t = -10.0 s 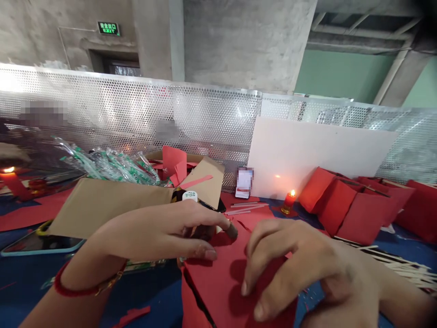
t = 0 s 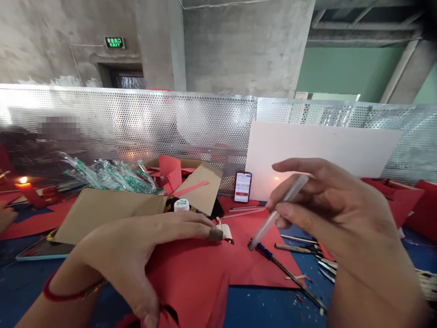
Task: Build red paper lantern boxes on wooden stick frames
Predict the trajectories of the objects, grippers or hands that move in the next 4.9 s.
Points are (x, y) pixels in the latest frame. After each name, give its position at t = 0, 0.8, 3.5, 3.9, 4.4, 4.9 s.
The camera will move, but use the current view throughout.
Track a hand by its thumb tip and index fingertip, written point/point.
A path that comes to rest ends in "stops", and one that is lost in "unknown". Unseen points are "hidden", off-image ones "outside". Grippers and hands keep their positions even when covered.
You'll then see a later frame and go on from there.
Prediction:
red paper panel: (190, 278) (196, 289) (190, 291) (189, 280) (238, 241) (259, 203)
red lantern box with stick frame: (171, 317) (214, 325) outside outside (191, 296) (206, 289)
translucent hot glue stick: (277, 213) (271, 295) (316, 316) (268, 266) (328, 220) (352, 195)
left hand: (153, 322)/(215, 237) outside/(223, 248) outside/(214, 233) (144, 320)/(195, 221) (158, 307)/(203, 211) (194, 293)/(214, 211)
right hand: (275, 205)/(277, 177) (263, 324)/(267, 322) (288, 299)/(261, 316) (234, 287)/(225, 286) (285, 218)/(284, 234) (304, 197)/(303, 207)

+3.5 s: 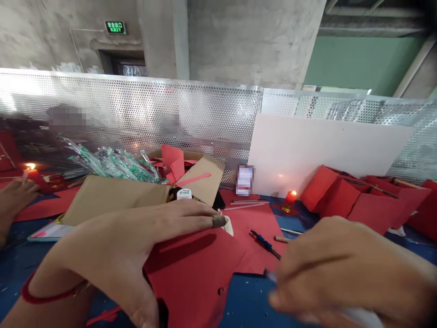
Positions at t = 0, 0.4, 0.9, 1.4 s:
red paper panel: (193, 273) (191, 264) (241, 227) (263, 192)
red lantern box with stick frame: (181, 314) (177, 308) (193, 278) (207, 272)
translucent hot glue stick: (318, 299) (269, 253) (337, 208) (363, 184)
left hand: outside/(216, 221) (149, 297)/(197, 209) (162, 287)/(206, 200) (196, 276)/(216, 200)
right hand: (290, 283)/(263, 297) (235, 271)/(226, 270) (290, 207)/(288, 222) (311, 186)/(309, 196)

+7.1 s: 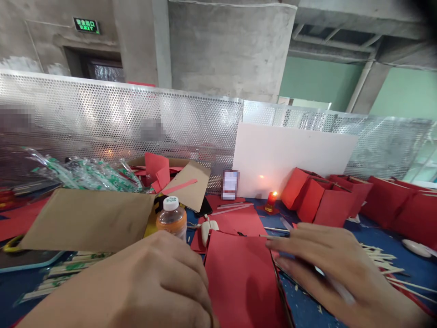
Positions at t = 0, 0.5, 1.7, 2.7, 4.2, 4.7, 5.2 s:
red paper panel: (242, 278) (236, 283) (235, 295) (230, 295) stops
red lantern box with stick frame: (247, 305) (236, 306) (242, 314) (241, 308) stops
translucent hot glue stick: (318, 266) (291, 243) (275, 245) hidden (284, 200) stops
right hand: (288, 255)/(271, 256) (258, 240)/(261, 252) (251, 245)/(254, 255) unknown

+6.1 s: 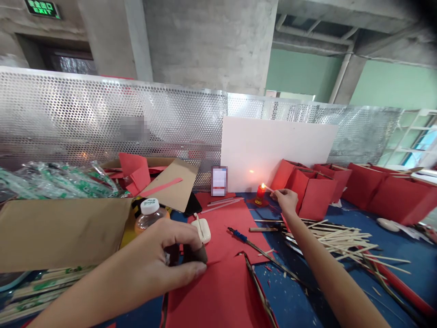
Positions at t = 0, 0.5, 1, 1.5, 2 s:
translucent hot glue stick: (272, 190) (273, 190) (272, 191) (273, 190) (272, 171)
right hand: (274, 187)/(275, 186) (274, 187)/(275, 187) (273, 187)/(275, 186) (273, 186)/(275, 185) (276, 169)/(275, 172)

